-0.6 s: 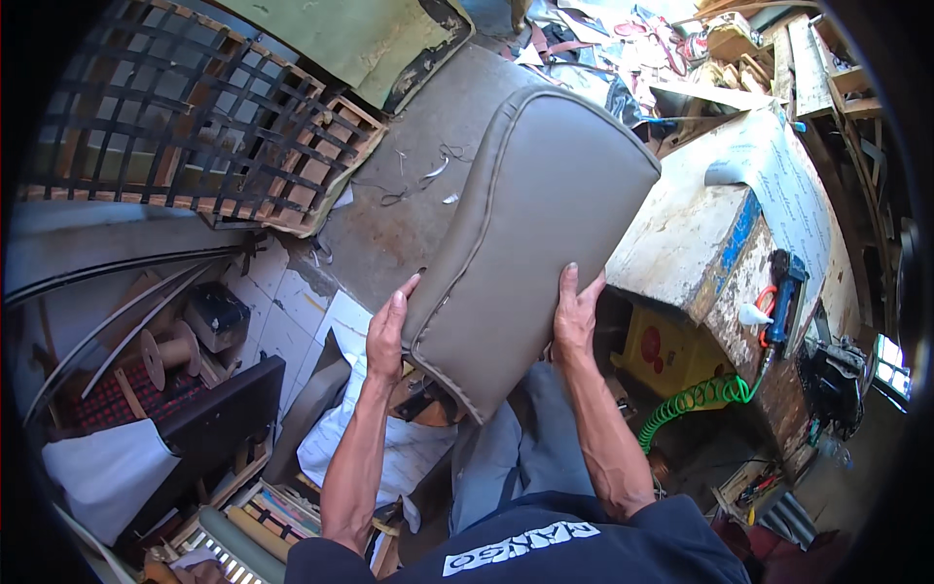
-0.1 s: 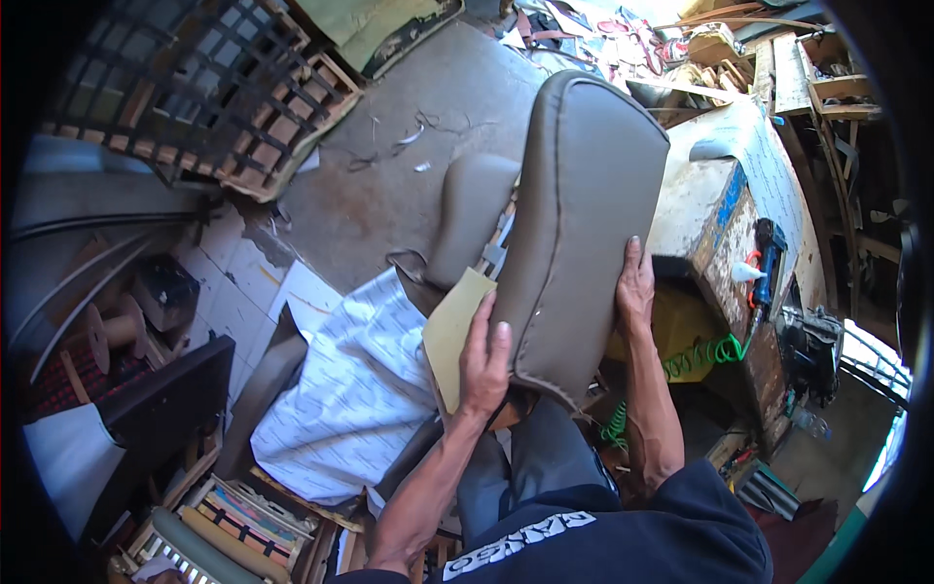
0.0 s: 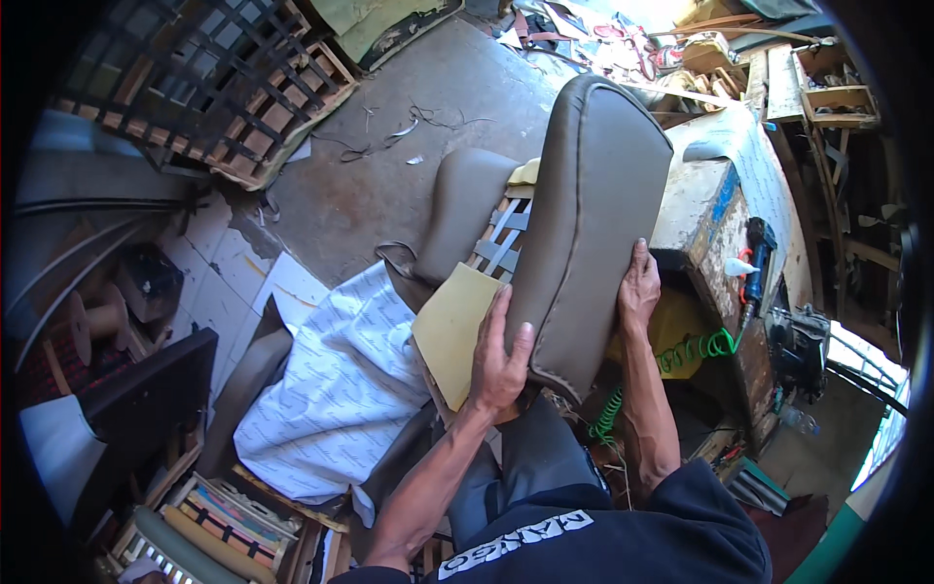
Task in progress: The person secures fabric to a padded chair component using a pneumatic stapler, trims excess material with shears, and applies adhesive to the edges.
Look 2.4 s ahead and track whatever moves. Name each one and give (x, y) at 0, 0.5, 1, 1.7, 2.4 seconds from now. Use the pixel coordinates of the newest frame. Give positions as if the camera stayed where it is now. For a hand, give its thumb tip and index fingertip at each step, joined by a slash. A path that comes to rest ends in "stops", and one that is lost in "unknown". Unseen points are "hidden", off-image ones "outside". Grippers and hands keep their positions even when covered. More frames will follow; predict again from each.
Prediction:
left hand: (529, 326)/(507, 288) (565, 381)/(549, 309) (536, 397)/(555, 307) (514, 390)/(543, 309) (555, 340)/(543, 293)
right hand: (642, 239)/(632, 250) (655, 257)/(656, 256) (642, 258)/(645, 261) (670, 293)/(674, 279) (724, 261)/(729, 262)

